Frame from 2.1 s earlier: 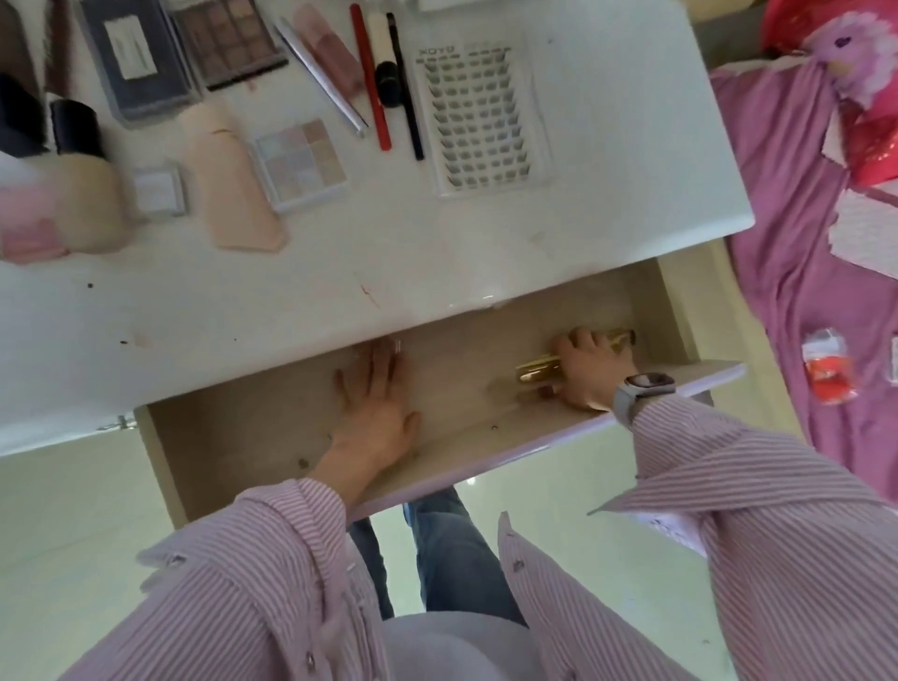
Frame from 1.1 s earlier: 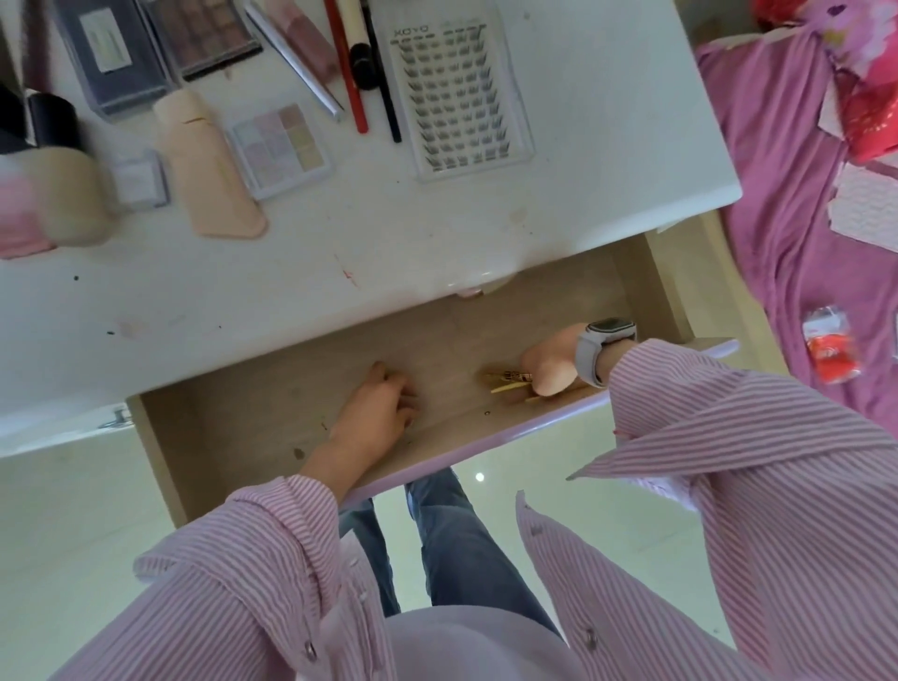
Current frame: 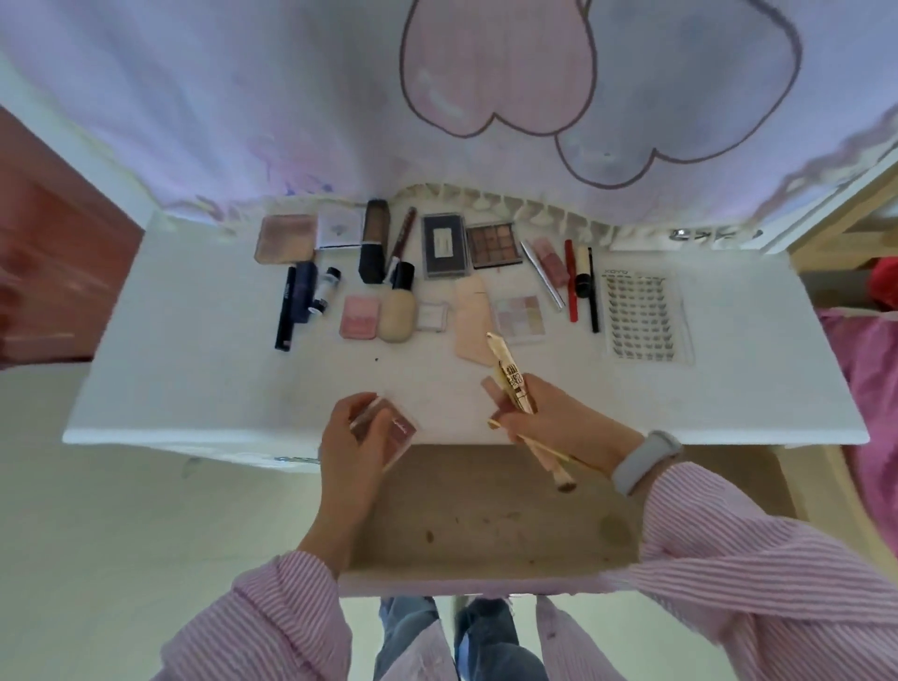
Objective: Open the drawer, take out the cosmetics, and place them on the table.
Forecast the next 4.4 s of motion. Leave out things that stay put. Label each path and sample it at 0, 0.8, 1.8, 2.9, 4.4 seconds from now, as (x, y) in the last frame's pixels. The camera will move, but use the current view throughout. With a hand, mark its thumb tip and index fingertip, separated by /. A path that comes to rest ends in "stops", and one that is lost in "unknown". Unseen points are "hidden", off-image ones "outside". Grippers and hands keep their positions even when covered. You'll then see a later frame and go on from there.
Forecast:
wooden drawer with lilac front: (547, 520) (547, 520) (547, 520) (547, 520) (543, 482)
small square eyeshadow palette: (384, 430) (247, 322) (224, 315) (205, 307) (205, 307)
gold mascara tube: (511, 375) (275, 256) (270, 302) (257, 302) (257, 302)
thin yellow makeup brush: (547, 449) (257, 339) (237, 359) (228, 343) (228, 343)
yellow makeup brush with dark bristles: (547, 461) (285, 347) (255, 313) (246, 318) (246, 318)
slim peach lip tint tube: (498, 395) (277, 278) (258, 294) (238, 283) (238, 283)
white oval bottle with silver cap: (613, 439) (613, 439) (613, 439) (613, 439) (592, 475)
left hand: (390, 410)/(380, 393) (217, 305)/(212, 286) (257, 361)/(250, 314) (462, 546)/(454, 515) (548, 564)/(521, 559)
right hand: (496, 418)/(494, 400) (243, 285)/(254, 272) (253, 330)/(251, 288) (521, 529)/(512, 518) (598, 484)/(587, 454)

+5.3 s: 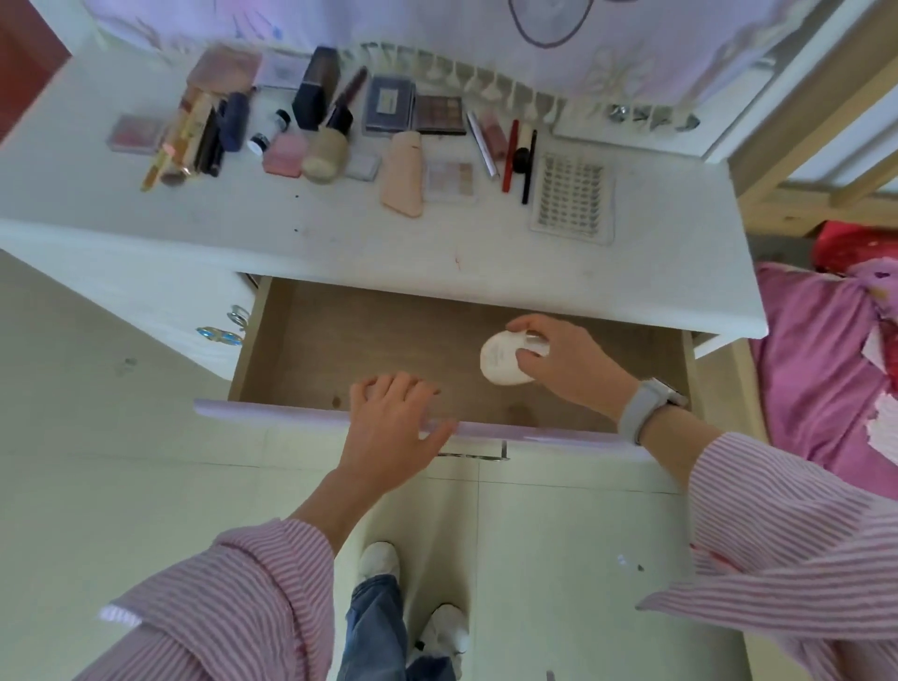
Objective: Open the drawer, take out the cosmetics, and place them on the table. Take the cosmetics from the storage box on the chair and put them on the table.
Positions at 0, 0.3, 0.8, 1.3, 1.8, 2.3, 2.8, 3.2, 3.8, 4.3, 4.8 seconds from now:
wooden drawer with lilac front: (470, 368) (468, 383) (468, 383) (462, 381) (463, 372) (464, 354) (471, 325) (478, 319) (541, 353) (541, 353) hidden
white oval bottle with silver cap: (511, 357) (523, 235) (503, 229) (503, 229) (503, 229) (503, 229) (503, 229) (503, 229) (503, 229) hidden hidden
left hand: (452, 416)/(433, 402) (428, 298)/(421, 244) (401, 329)/(397, 298) (366, 418)/(358, 415) (373, 394)/(359, 391) (373, 369)/(358, 365) (379, 320)/(369, 258) (378, 311)/(372, 259) (232, 348)/(225, 320) unknown
right hand: (518, 345)/(506, 320) (524, 227)/(538, 199) (483, 305)/(481, 288) (562, 432)/(565, 421) (596, 413)/(602, 411) (597, 401)/(609, 389) (589, 351)/(619, 308) (586, 343)/(619, 293) (492, 306)/(492, 318) unknown

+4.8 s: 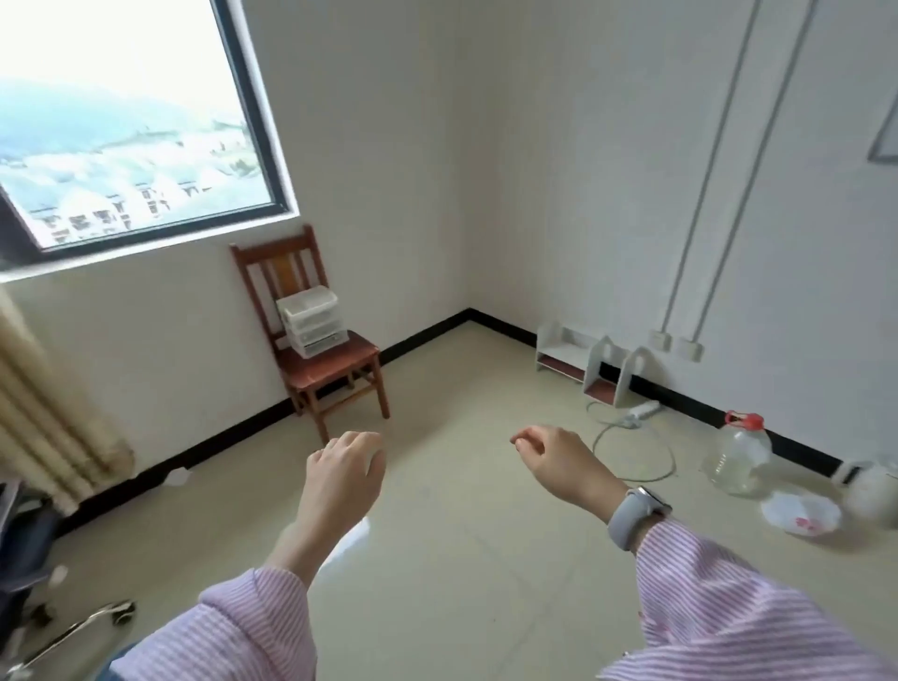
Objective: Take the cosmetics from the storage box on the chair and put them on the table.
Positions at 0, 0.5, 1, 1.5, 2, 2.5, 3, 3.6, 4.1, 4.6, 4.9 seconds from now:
left hand: (368, 447)/(376, 451) (304, 347)/(304, 345) (275, 316)/(275, 315) (273, 310)/(273, 310) (289, 320)/(283, 315) (289, 319)/(284, 320) (293, 335)/(296, 332) (298, 341)/(300, 337) stops
right hand: (515, 438)/(507, 442) (381, 329)/(376, 336) (329, 294)/(324, 297) (321, 296)/(317, 299) (307, 316)/(303, 315) (314, 324)/(309, 326) (316, 318)/(314, 321) (314, 324)/(314, 322) (317, 328)/(315, 325) (322, 322)/(322, 319) (319, 317)/(321, 321)

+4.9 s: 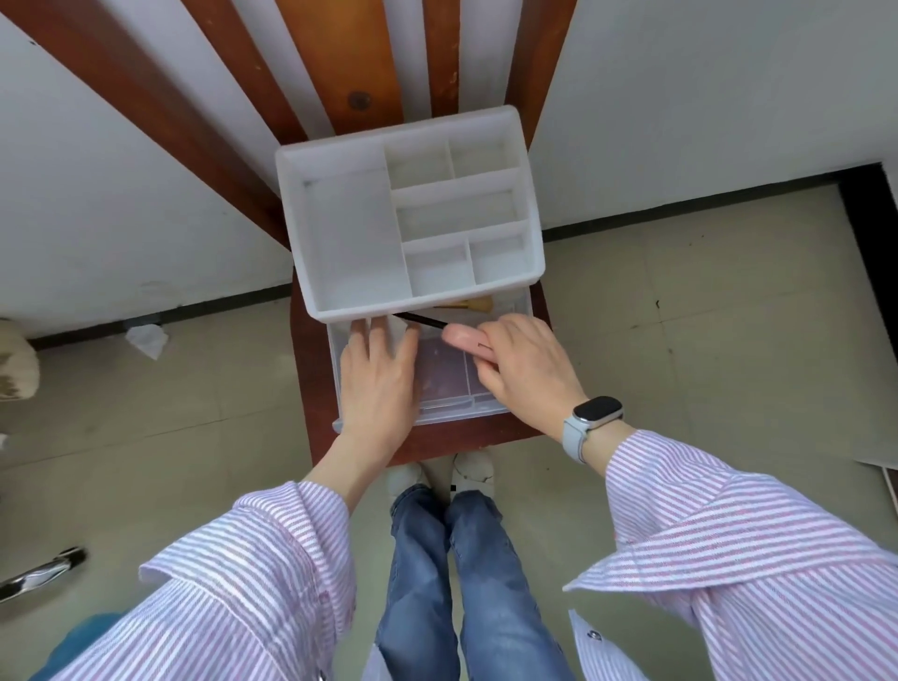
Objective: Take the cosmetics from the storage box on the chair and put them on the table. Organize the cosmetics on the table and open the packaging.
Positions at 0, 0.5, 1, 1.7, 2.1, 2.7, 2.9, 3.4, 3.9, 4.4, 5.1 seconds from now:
clear plastic organizer drawer: (438, 365) (438, 365) (438, 365) (438, 365) (438, 365) (436, 315) (445, 326) (445, 326) hidden hidden hidden
round clear powder jar: (379, 334) (393, 378) (316, 399) (278, 451) (331, 477) (344, 354) (322, 377) outside hidden hidden hidden
pink rounded compact: (471, 341) (469, 353) (345, 402) (292, 470) (337, 505) (348, 380) (340, 399) outside hidden hidden hidden
long thin black makeup brush: (425, 320) (425, 320) (378, 364) (352, 341) (404, 448) (439, 324) (348, 455) hidden hidden hidden hidden
yellow makeup brush with pale bristles: (470, 303) (470, 303) (412, 351) (401, 346) (467, 448) (466, 321) (460, 337) (209, 569) hidden hidden hidden
small white tube with black cap: hidden (409, 336) (409, 336) (395, 369) (467, 473) (473, 330) (469, 360) outside hidden hidden hidden
left hand: (399, 390)/(398, 340) (389, 360)/(404, 337) (358, 383)/(356, 365) (365, 453)/(346, 410) (393, 504)/(379, 451) (378, 382)/(369, 353) (378, 399)/(358, 363) outside unknown
right hand: (485, 355)/(489, 348) (473, 346)/(481, 323) (441, 365)/(430, 341) (437, 345)/(429, 327) (492, 467)/(482, 448) (518, 346)/(503, 337) (484, 357)/(475, 350) (231, 655)/outside unknown

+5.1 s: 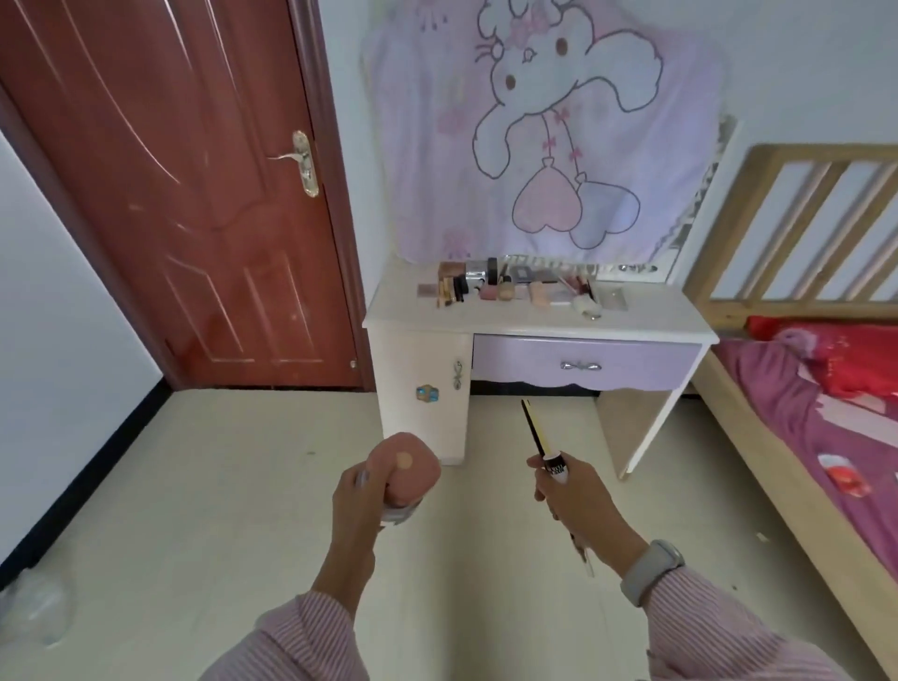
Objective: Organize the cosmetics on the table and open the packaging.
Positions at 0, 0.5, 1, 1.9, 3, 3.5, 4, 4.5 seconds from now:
round clear powder jar: (393, 503) (408, 334) (390, 288) (405, 253) (403, 263) stops
pink rounded compact: (403, 469) (418, 319) (423, 271) (426, 263) stops
long thin black makeup brush: (547, 463) (443, 311) (437, 260) (426, 259) (425, 271) (425, 270) (415, 272) (415, 272)
yellow makeup brush with pale bristles: (537, 435) (435, 293) (435, 254) (426, 258) (414, 279) (426, 276) (408, 278) (411, 276)
small white tube with black cap: (557, 469) (443, 304) (435, 262) (427, 263) (418, 280) (418, 294) (417, 278) (415, 279)
left hand: (401, 452)/(390, 459) (411, 304)/(411, 321) (390, 283)/(387, 289) (403, 254)/(400, 248) (399, 279)/(404, 281) (402, 279)/(415, 275) (397, 276)/(399, 280) (387, 277)/(388, 279)
right hand: (538, 464)/(523, 460) (425, 310)/(435, 314) (422, 264)/(429, 265) (428, 265)/(430, 260) (424, 285)/(420, 277) (417, 304)/(418, 289) (418, 289)/(419, 277) (425, 287)/(425, 274)

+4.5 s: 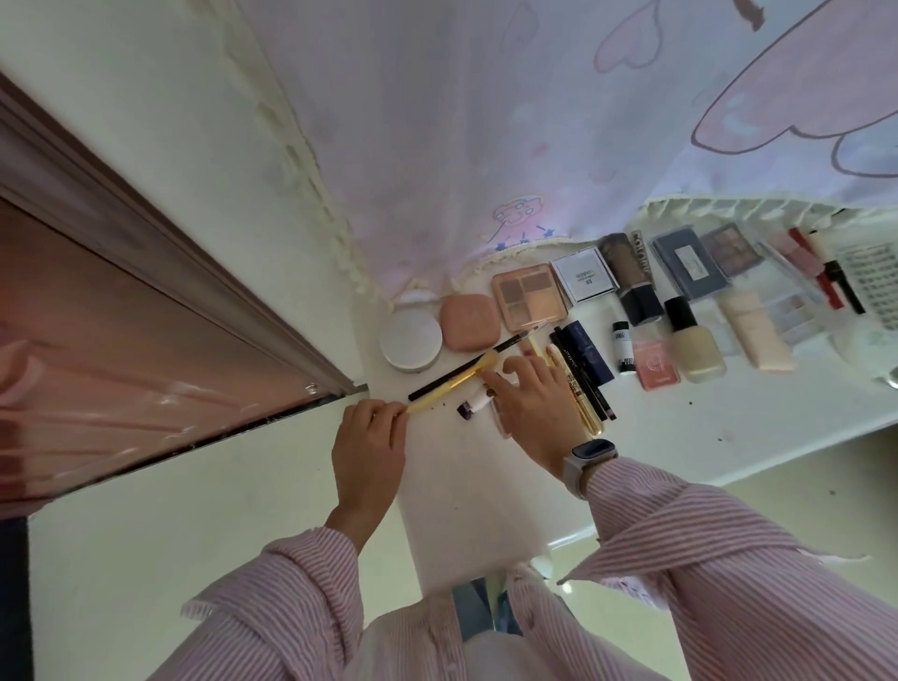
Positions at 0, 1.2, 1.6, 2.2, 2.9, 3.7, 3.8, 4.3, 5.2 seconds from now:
thin yellow makeup brush: (560, 437) (560, 437) (560, 437) (558, 428) (529, 430) (487, 470) (488, 470) (491, 452) (495, 478)
yellow makeup brush with dark bristles: hidden (561, 381) (586, 396) (507, 462) (512, 467) (504, 460) (503, 459) (502, 446) (520, 472)
yellow makeup brush with pale bristles: (452, 385) (514, 473) (516, 472) (518, 474) (518, 479) (515, 476) (514, 475) (515, 454) (531, 482)
small white tube with black cap: (477, 404) (480, 374) (480, 374) (480, 374) (480, 374) (469, 381) (469, 382) (587, 424) (571, 559)
left hand: (398, 415)/(398, 414) (457, 476)/(449, 479) (456, 479)/(450, 478) (473, 482)/(474, 458) (472, 485)/(467, 472) (476, 483)/(474, 450) (474, 481)/(473, 451) (475, 463)/(466, 437) (540, 523)/(541, 573)
right hand: (503, 409)/(489, 375) (566, 412)/(581, 415) (607, 424)/(613, 423) (557, 429)/(572, 426) (554, 438)/(560, 439) (491, 396)/(485, 383) (484, 390)/(482, 379) (573, 423)/(577, 405) (573, 517)/(569, 541)

